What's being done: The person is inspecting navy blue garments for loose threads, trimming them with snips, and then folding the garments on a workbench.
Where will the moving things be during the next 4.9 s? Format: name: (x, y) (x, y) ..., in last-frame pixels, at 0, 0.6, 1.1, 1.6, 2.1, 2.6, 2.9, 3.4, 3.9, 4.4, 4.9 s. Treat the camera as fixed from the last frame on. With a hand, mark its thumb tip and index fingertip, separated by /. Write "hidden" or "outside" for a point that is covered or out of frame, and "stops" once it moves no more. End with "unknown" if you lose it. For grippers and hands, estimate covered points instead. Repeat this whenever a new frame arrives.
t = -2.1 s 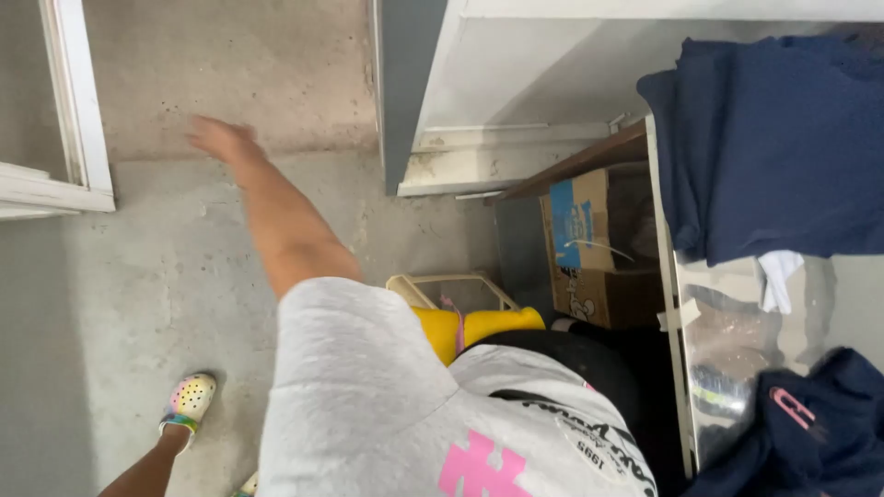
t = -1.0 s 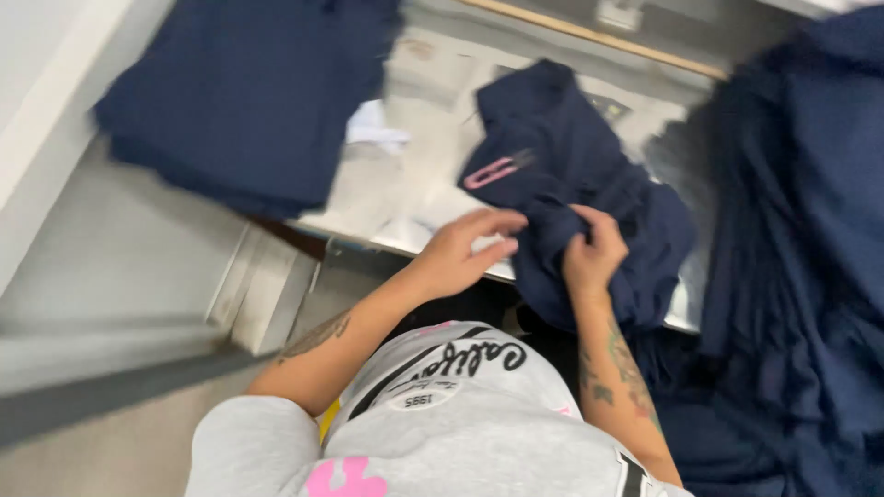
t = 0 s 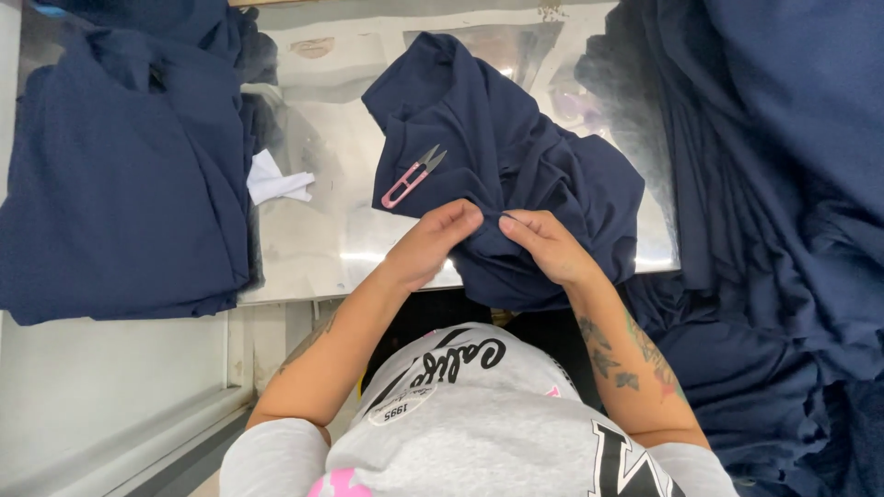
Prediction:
navy blue T-shirt: (511, 166) (510, 165) (508, 165) (508, 165) (477, 195) (588, 124) (645, 120) (654, 121) (648, 102) hidden hidden
left hand: (482, 220)/(486, 226) (487, 234)/(491, 239) (489, 236)/(496, 235) (494, 238)/(502, 231) (538, 147)/(545, 134) outside outside (836, 154)/(868, 128) (785, 159)/(806, 132) (764, 161)/(777, 132) (811, 161)/(818, 131)
right hand: (512, 224)/(491, 231) (514, 226)/(493, 230) (512, 215)/(504, 232) (508, 217)/(499, 230) (616, 184)/(620, 167) outside outside outside unknown

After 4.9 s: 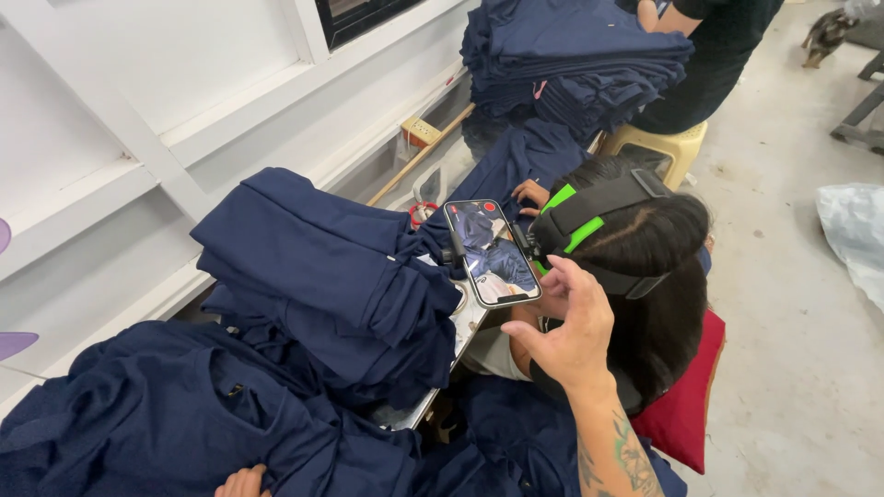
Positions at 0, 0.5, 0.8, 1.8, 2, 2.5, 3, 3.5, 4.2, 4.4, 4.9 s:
left hand: (272, 489)/(265, 462) (273, 479)/(266, 453) (278, 482)/(273, 457) outside outside outside outside outside outside outside outside
right hand: (499, 321)/(554, 259) (496, 329)/(564, 258) outside/(355, 471) outside outside outside outside outside outside outside outside

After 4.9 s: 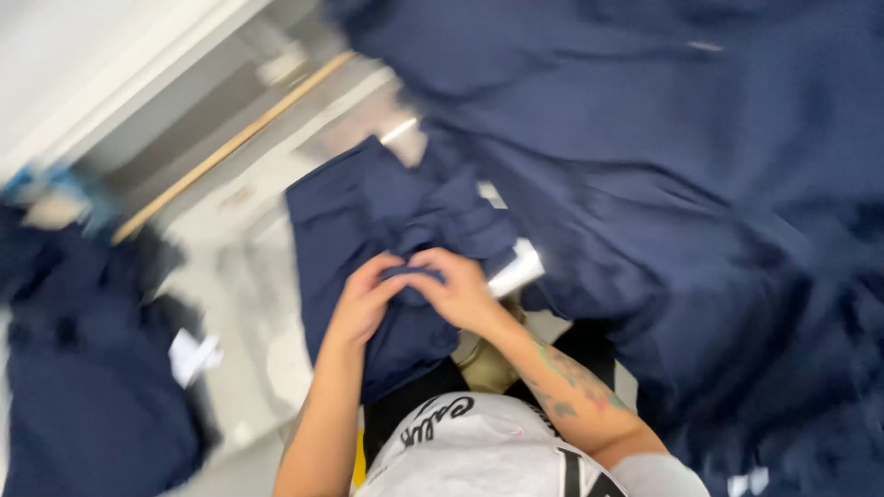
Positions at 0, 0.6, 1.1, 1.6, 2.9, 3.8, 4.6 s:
navy blue T-shirt: (394, 248) (391, 238) (385, 237) (338, 257) (299, 298) (327, 288) (360, 267)
left hand: (405, 279)/(401, 264) (412, 278)/(411, 268) (403, 273)/(405, 261) (356, 289)/(368, 283) (288, 264)/(304, 270) (338, 270)/(350, 276) (338, 278)/(324, 259)
right hand: (406, 277)/(410, 262) (413, 273)/(414, 268) (408, 270)/(409, 261) (385, 280)/(379, 271) (286, 239)/(293, 247) (333, 249)/(347, 265) (433, 229)/(431, 201)

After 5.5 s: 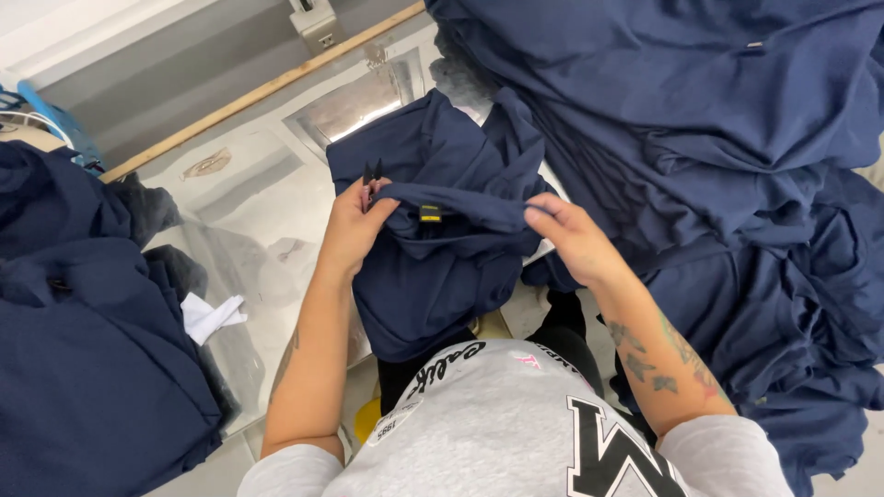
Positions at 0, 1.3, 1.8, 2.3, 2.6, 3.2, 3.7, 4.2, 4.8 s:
navy blue T-shirt: (435, 221) (445, 202) stops
pink thread snips: (370, 189) (465, 248) (465, 247) (465, 249) (450, 237) (437, 224) (427, 213) stops
left hand: (400, 199)/(394, 191) (478, 236)/(482, 225) (482, 233)/(486, 226) (474, 238)/(479, 235) (473, 238)/(476, 235) (481, 228)/(481, 204) (464, 217)/(468, 198) stops
right hand: (527, 213)/(516, 206) (515, 218)/(501, 219) (505, 222)/(496, 227) (495, 226)/(488, 230) (503, 223)/(495, 228) (503, 218)/(490, 212) (498, 226)/(488, 218) (500, 226)/(486, 221) (505, 218)/(482, 211)

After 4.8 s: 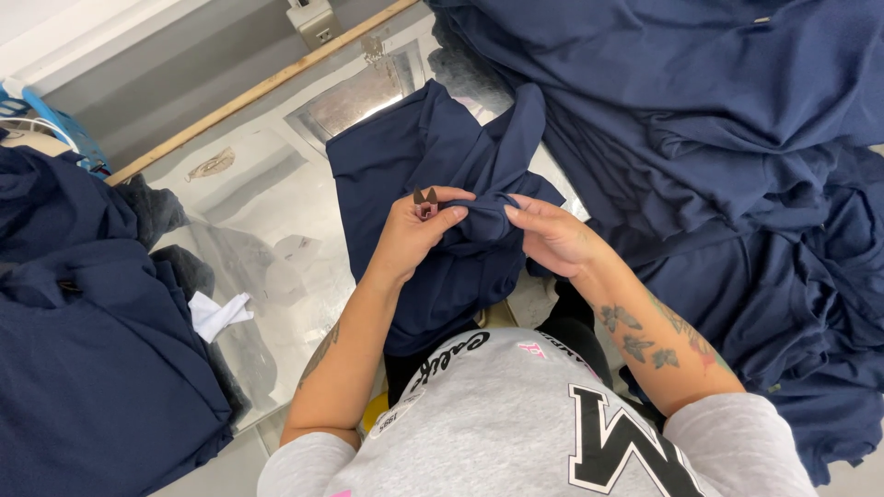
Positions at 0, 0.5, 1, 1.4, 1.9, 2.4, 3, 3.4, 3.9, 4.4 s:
pink thread snips: (425, 206) (423, 206) (424, 207) (423, 210) (401, 211) (377, 200) (384, 199) (384, 202) (431, 264) (424, 242)
left hand: (466, 212)/(469, 195) (464, 210)/(466, 194) (464, 212)/(467, 196) (461, 215)/(464, 199) (446, 220)/(445, 190) (435, 210)/(433, 179) (439, 210)/(439, 184) (440, 211)/(443, 183) (434, 220)/(433, 233) (438, 223)/(442, 213)
right hand: (507, 211)/(483, 204) (498, 215)/(479, 210) (496, 215)/(479, 208) (490, 221)/(480, 215) (463, 210)/(459, 213) (460, 204)/(446, 205) (467, 197)/(449, 199) (462, 202)/(449, 204) (485, 197)/(493, 224) (470, 216)/(465, 220)

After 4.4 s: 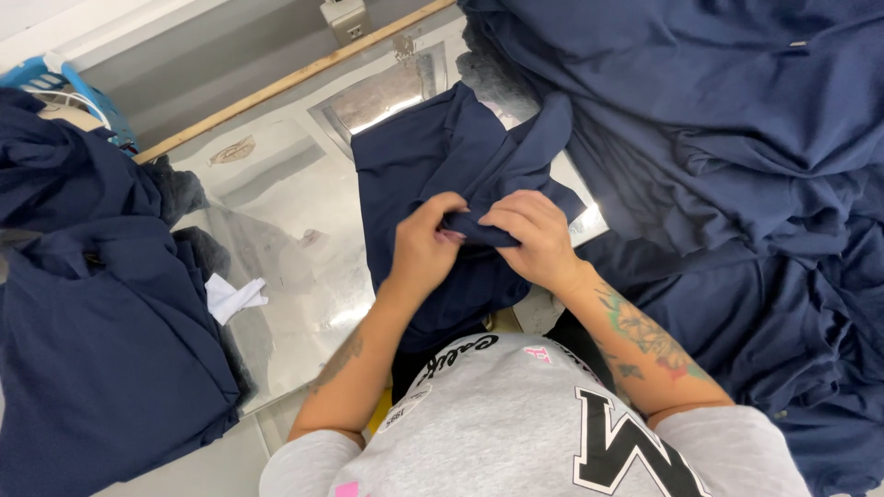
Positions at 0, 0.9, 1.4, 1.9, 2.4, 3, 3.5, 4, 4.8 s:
navy blue T-shirt: (459, 193) (457, 201) (461, 197) (460, 198) (459, 198) (452, 216) (533, 199) (326, 273) (402, 257)
pink thread snips: (450, 236) (429, 204) (437, 203) (439, 203) (439, 206) (290, 193) (266, 233) hidden hidden
left hand: (460, 221)/(465, 211) (473, 217)/(475, 219) (480, 223)/(483, 223) (479, 223)/(481, 226) (480, 224)/(481, 226) (309, 185)/(291, 180) (506, 232)/(534, 194) outside (410, 151)/(413, 148)
right hand: (493, 216)/(489, 219) (490, 225)/(481, 219) (494, 217)/(484, 228) (498, 219)/(480, 222) (499, 220)/(480, 219) (543, 184)/(537, 166) unknown

